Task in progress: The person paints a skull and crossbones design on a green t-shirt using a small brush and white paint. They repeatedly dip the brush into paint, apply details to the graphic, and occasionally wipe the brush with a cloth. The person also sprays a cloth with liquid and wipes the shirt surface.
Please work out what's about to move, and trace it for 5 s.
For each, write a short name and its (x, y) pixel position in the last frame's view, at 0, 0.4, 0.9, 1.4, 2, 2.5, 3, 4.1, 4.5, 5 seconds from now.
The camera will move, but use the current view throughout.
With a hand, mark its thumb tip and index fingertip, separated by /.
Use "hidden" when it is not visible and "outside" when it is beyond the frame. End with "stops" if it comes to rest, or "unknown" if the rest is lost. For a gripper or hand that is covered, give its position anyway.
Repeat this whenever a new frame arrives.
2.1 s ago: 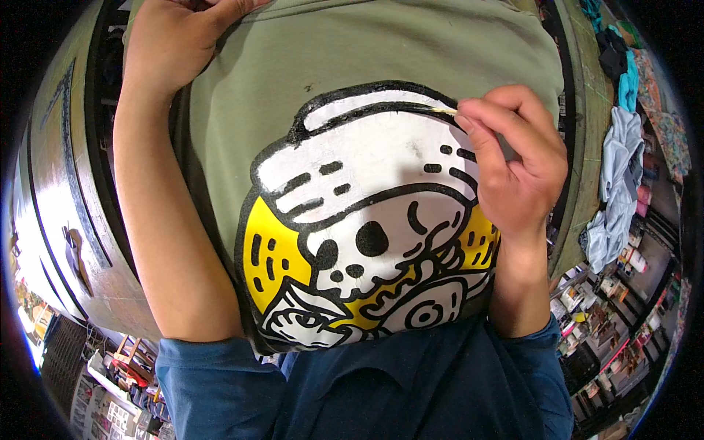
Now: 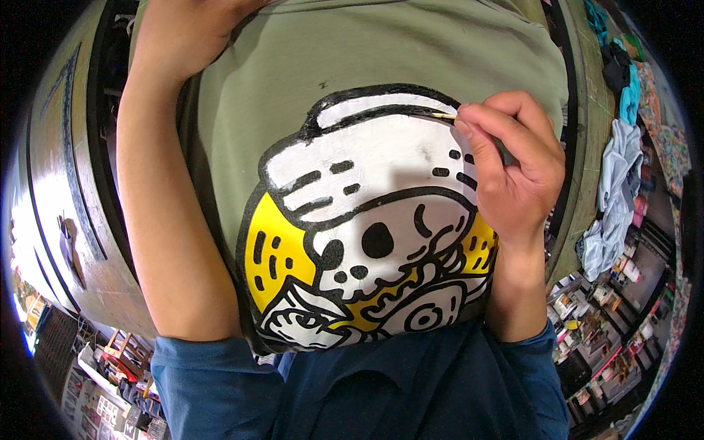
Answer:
thin wooden paint stick with black tip: hidden (425, 118) (486, 100) (604, 198) (505, 347) hidden hidden (565, 354) (486, 398) (517, 352)
left hand: outside/(240, 16) outside/(242, 16) (262, 3)/(235, 22) outside unknown

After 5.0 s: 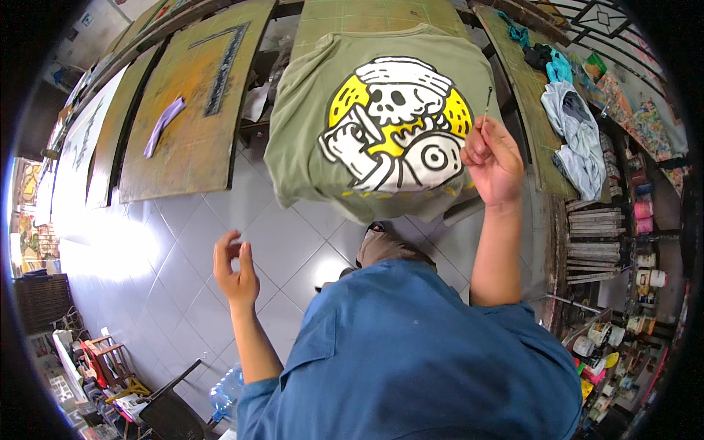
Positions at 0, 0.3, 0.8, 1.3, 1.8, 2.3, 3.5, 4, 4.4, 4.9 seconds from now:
thin wooden paint stick with black tip: (486, 110) (490, 84) (440, 54) (447, 60) (432, 67) (422, 73) stops
left hand: (245, 244)/(236, 233) (296, 82)/(291, 73) (385, 51)/(381, 45) (389, 41)/(384, 36) (389, 36)/(388, 32) (383, 38)/(383, 34) (387, 37)/(387, 32) stops
right hand: (489, 125)/(475, 122) (496, 93)/(486, 88) (441, 60)/(442, 55) (450, 65)/(450, 55) (441, 68)/(440, 59) (437, 74)/(431, 63) (433, 74)/(429, 64) stops

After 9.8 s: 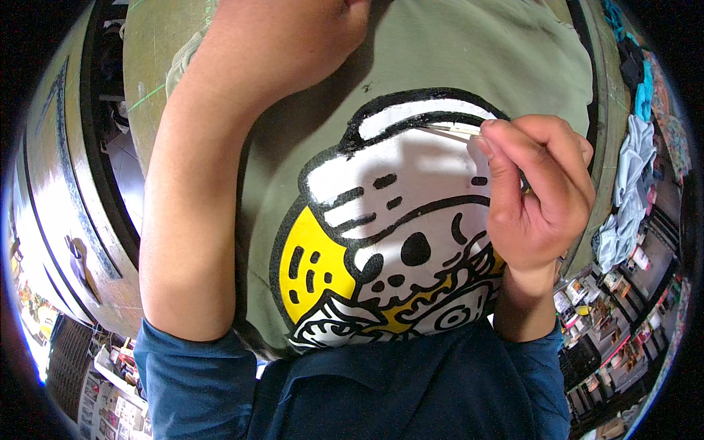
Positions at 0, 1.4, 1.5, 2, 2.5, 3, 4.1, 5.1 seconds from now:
thin wooden paint stick with black tip: (460, 130) (451, 133) (451, 131) (434, 134) (421, 137) (429, 134) (468, 125) (464, 126)
right hand: (491, 139)/(490, 125) (480, 139)/(478, 130) (477, 139)/(477, 125) (468, 141)/(465, 127) (461, 142)/(457, 128) (465, 141)/(462, 126) (496, 134)/(497, 119) (496, 133)/(496, 118)

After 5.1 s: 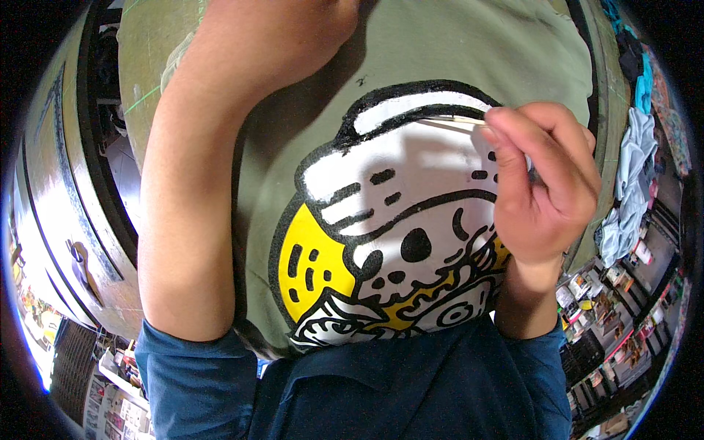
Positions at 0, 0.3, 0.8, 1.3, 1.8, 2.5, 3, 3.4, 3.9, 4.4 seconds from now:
thin wooden paint stick with black tip: (463, 120) (478, 117) (460, 119) (459, 119) (451, 118) (460, 121) (457, 124) (467, 119) (476, 119) (481, 121)

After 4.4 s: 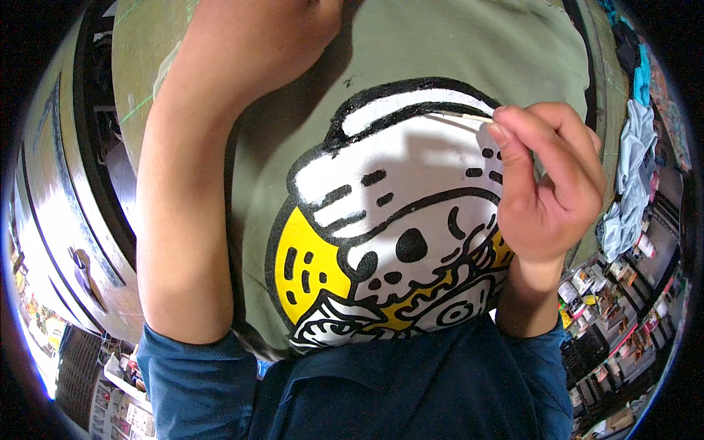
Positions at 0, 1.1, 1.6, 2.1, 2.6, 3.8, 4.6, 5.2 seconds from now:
thin wooden paint stick with black tip: (473, 118) (464, 131) (455, 133) (447, 138) (453, 136) (425, 163) (577, 179) (593, 198)
right hand: (498, 127)/(498, 111) (491, 143)/(494, 132) (491, 144)/(490, 130) (485, 150)/(485, 134) (493, 156)/(488, 139) (438, 189)/(450, 179) (567, 207)/(561, 182) (587, 203)/(593, 215)

